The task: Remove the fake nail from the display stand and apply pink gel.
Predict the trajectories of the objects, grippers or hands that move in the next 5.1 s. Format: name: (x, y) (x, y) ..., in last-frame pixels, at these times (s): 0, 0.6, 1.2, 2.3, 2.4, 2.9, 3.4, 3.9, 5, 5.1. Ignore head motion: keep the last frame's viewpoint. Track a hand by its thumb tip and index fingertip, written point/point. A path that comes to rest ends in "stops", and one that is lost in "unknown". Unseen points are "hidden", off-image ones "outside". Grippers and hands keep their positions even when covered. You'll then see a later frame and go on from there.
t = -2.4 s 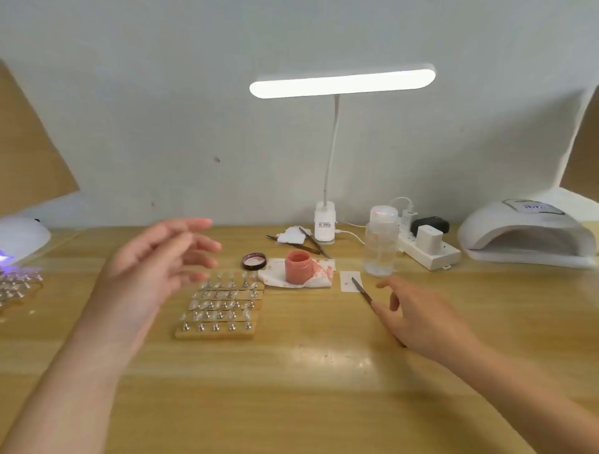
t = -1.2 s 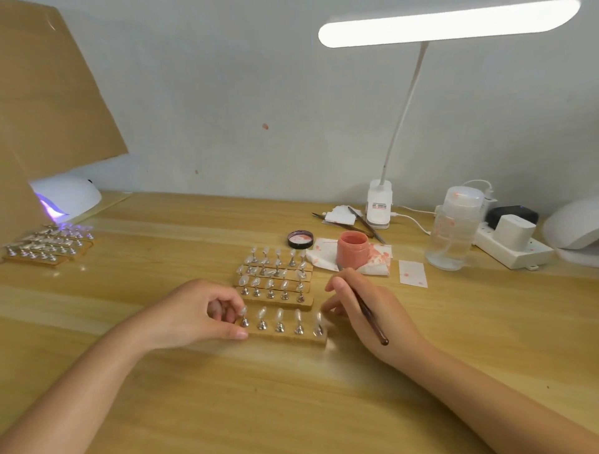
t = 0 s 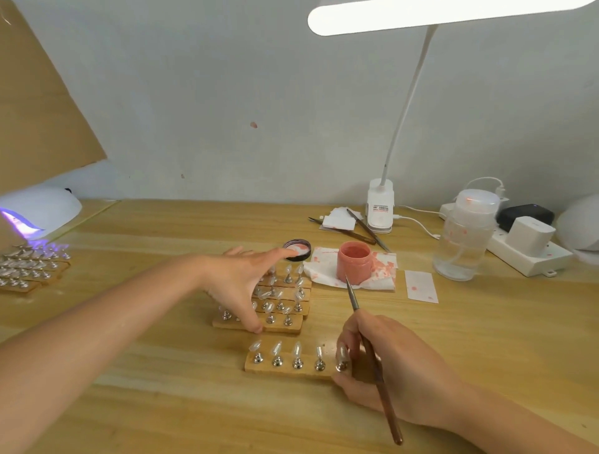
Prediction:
brown-handled nail brush: (373, 363) (402, 315) (433, 306) (398, 207) (392, 209) (392, 219) (371, 220) (407, 214) (421, 215) (421, 218)
single wooden nail display stand: (298, 366) (338, 320) (364, 313) (377, 306) stops
bunch of wooden nail display stands: (267, 300) (228, 276) stops
fake nail on metal holder: (257, 353) (303, 307) (331, 306) (343, 291) stops
fake nail on metal holder: (277, 355) (320, 309) (348, 305) (360, 295) stops
left hand: (263, 332)/(303, 249) (223, 303)/(263, 227) (347, 320)/(344, 300) (349, 296)/(356, 293) stops
right hand: (329, 388)/(347, 360) (367, 332)/(386, 317) (392, 317)/(412, 307) (362, 199)/(380, 216) (357, 201)/(378, 220) (361, 220)/(377, 231) (352, 233)/(360, 235) (382, 216)/(393, 221) (396, 217)/(404, 221) (395, 218)/(405, 224)

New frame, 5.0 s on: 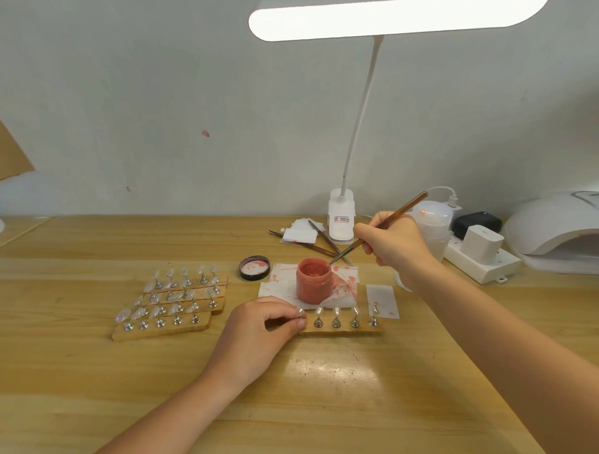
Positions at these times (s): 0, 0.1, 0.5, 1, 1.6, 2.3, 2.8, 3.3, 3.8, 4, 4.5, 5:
brown-handled nail brush: (378, 228) (379, 231) (385, 228) (432, 274) (456, 368) (432, 377) (442, 373) (425, 369) (440, 373) (430, 371) (431, 372) (430, 375)
fake nail on metal holder: (301, 315) (301, 315) (301, 315) (303, 318) (323, 328) (328, 336) (328, 338) (328, 337) (327, 338) (327, 340) stops
left hand: (306, 321)/(313, 315) (306, 321)/(313, 317) (307, 320)/(313, 316) (307, 323)/(317, 320) (324, 338)/(333, 335) (327, 346)/(336, 341) (327, 346)/(335, 342) (327, 346)/(336, 343) (325, 346)/(335, 345) (326, 347)/(336, 343) stops
right hand: (354, 230)/(362, 235) (353, 231)/(362, 238) (361, 229)/(368, 235) (391, 250)/(372, 255) (413, 313)/(376, 342) (382, 325)/(348, 347) (392, 322)/(355, 356) (375, 322)/(346, 348) (386, 323)/(351, 357) (380, 326)/(349, 358) (382, 323)/(349, 351) (377, 331)/(346, 363)

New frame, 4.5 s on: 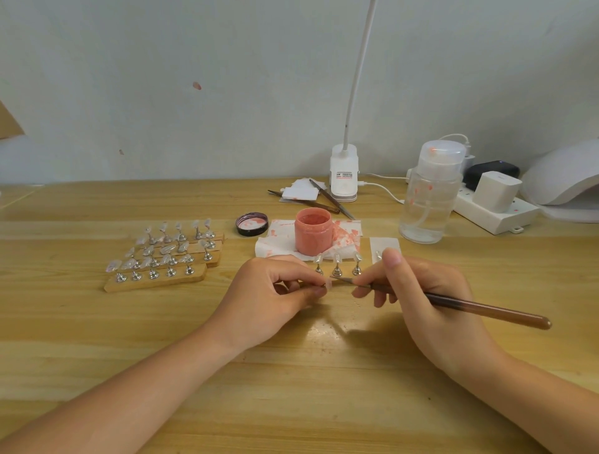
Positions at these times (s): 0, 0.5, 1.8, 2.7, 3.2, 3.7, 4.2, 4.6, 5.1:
brown-handled nail brush: (440, 301) (439, 305) (440, 312) (447, 310) (423, 323) (443, 312) (436, 305) stops
right hand: (385, 252)/(348, 286) (380, 260)/(345, 300) (374, 261)/(341, 298) (385, 255)/(350, 296) (350, 280)/(339, 283) (387, 263)/(347, 308) (382, 256)/(345, 294) (379, 254)/(343, 290) (376, 260)/(340, 301)

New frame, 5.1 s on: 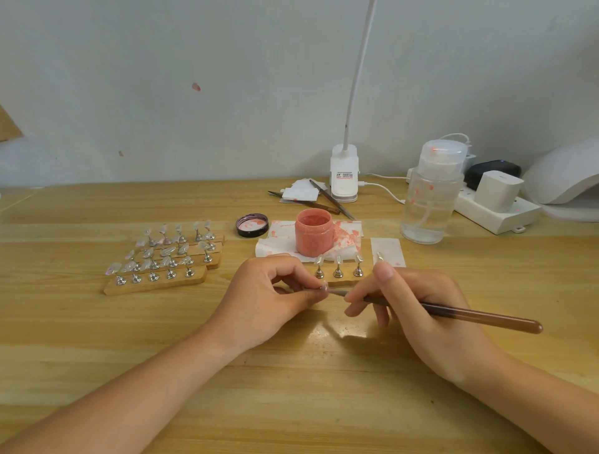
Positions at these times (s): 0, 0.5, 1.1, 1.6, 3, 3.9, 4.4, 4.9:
brown-handled nail brush: (434, 309) (446, 308) (437, 306) (441, 304) (459, 307) (463, 293) stops
fake nail on metal holder: (324, 289) (325, 285) (326, 285) (329, 279) (322, 278) (301, 267) stops
left hand: (329, 295)/(332, 287) (328, 292)/(330, 284) (334, 294)/(333, 284) (333, 290)/(339, 285) (330, 287)/(335, 279) (316, 273)/(305, 270) (321, 272)/(309, 261) (328, 271)/(328, 268)
right hand: (377, 262)/(342, 303) (391, 258)/(352, 309) (382, 257)/(345, 300) (387, 254)/(344, 290) (403, 254)/(362, 304) (417, 239)/(369, 280) (408, 238)/(371, 281) (410, 239)/(371, 277)

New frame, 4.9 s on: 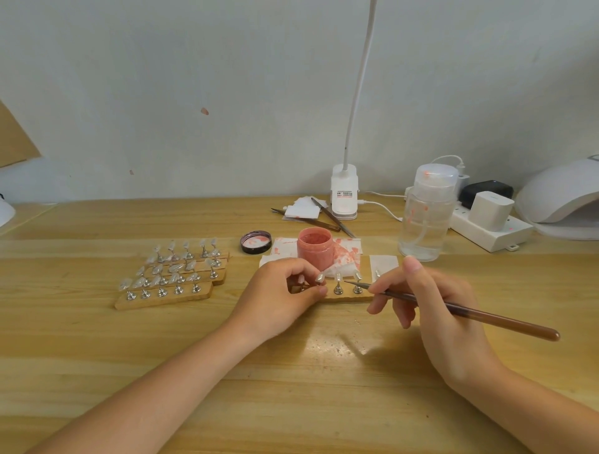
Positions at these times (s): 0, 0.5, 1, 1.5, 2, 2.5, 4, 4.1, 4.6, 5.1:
brown-handled nail brush: (452, 309) (452, 249) (353, 190) (340, 193) (375, 188) (427, 230) (425, 311) (425, 312) (429, 311) (432, 315)
fake nail on metal holder: (320, 282) (323, 283) (314, 273) (314, 261) (316, 261) (318, 264) (326, 273) stops
left hand: (329, 288)/(328, 284) (332, 287)/(330, 284) (323, 276)/(323, 274) (322, 271)/(323, 264) (320, 271)/(323, 263) (318, 275)/(325, 265) (327, 282)/(335, 270) (326, 283)/(334, 271) (330, 278)/(338, 264) (326, 283)/(335, 270)
right hand: (403, 259)/(367, 295) (411, 211)/(379, 232) (308, 191)/(336, 206) (302, 199)/(331, 212) (339, 186)/(358, 203) (385, 194)/(366, 220) (382, 257)/(348, 282) (383, 259)/(349, 288) (387, 258)/(351, 286) (387, 261)/(350, 292)

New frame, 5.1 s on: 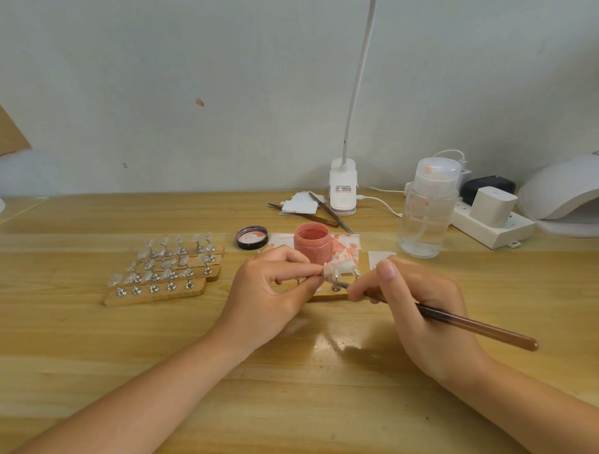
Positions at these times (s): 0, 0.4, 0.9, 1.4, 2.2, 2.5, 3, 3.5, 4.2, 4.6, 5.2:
brown-handled nail brush: (433, 314) (440, 314) (451, 308) (423, 320) (437, 324) (430, 321) (426, 320) (430, 314) (433, 322) stops
right hand: (387, 258)/(348, 290) (396, 253)/(353, 290) (409, 255)/(365, 286) (382, 261)/(342, 285) (392, 262)/(348, 298) (387, 262)/(345, 295) (381, 257)/(343, 290) (380, 261)/(359, 256) (385, 264)/(344, 296) (388, 262)/(344, 293) (388, 262)/(345, 299)

